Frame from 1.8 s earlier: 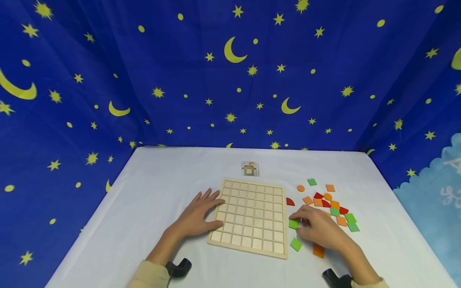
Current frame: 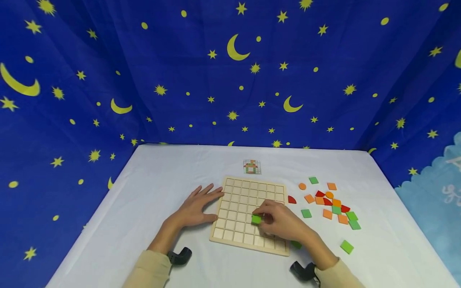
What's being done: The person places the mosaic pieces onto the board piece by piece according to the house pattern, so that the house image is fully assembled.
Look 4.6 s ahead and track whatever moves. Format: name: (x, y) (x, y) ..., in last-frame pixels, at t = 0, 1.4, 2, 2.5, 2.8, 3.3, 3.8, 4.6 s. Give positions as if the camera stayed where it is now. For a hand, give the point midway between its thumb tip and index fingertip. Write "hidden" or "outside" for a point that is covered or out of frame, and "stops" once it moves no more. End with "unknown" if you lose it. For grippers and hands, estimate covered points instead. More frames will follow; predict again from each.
light green square tile: (256, 219) (236, 221) (234, 216) stops
right hand: (254, 220) (234, 221) (232, 216) (230, 215) (230, 216) (232, 216) (245, 215) (276, 211)

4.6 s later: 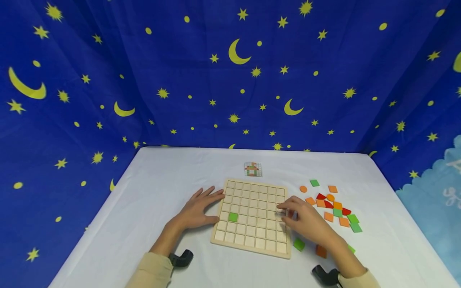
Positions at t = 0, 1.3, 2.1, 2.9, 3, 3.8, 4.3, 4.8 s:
light green square tile: (299, 244) (299, 242) (292, 233) (271, 228) (269, 227) (243, 224) (234, 225) (231, 226)
right hand: (277, 213) (294, 245) (287, 235) (267, 229) (265, 228) (239, 225) (231, 225) (227, 227)

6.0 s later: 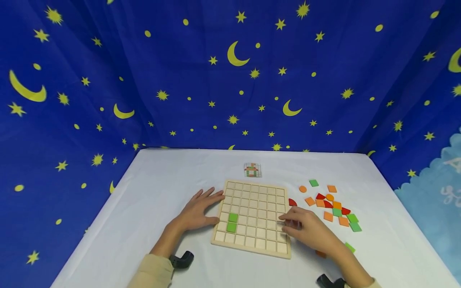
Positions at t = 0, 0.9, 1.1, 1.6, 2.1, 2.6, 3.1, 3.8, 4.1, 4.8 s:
light green square tile: (350, 248) hidden hidden (349, 248) (349, 247) (332, 236) (305, 234) (274, 231) (264, 229) (239, 235)
right hand: (279, 225) (313, 230) (321, 231) (336, 246) (343, 248) (327, 238) (300, 235) (269, 232) (258, 231) (234, 236)

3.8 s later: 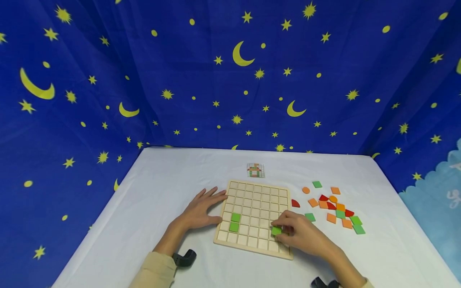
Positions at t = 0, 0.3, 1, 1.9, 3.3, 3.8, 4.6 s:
light green square tile: (277, 231) (266, 229) (242, 234) (232, 237) stops
right hand: (272, 232) (261, 231) (237, 236) (227, 240) (285, 220) (304, 209) (312, 202)

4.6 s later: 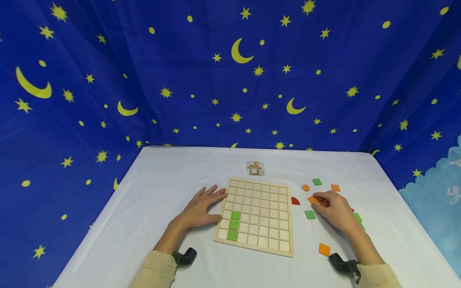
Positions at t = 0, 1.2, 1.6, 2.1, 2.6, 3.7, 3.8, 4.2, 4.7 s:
pale orange square tile: (313, 200) (309, 203) (303, 207) (294, 213) (287, 219) (273, 227) (272, 227) (268, 229) (263, 231)
right hand: (312, 200) (308, 204) (302, 207) (292, 213) (284, 219) (271, 228) (270, 228) (266, 231) (261, 232)

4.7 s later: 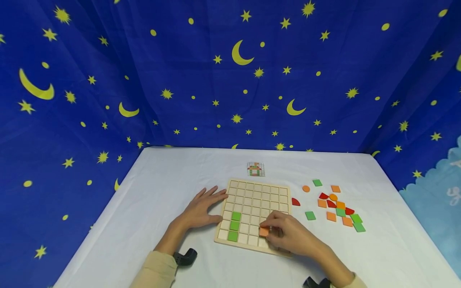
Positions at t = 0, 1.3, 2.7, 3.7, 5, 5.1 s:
pale orange square tile: (264, 232) (245, 238) stops
right hand: (262, 233) (242, 240) (241, 239) (265, 240) (309, 234) (312, 236)

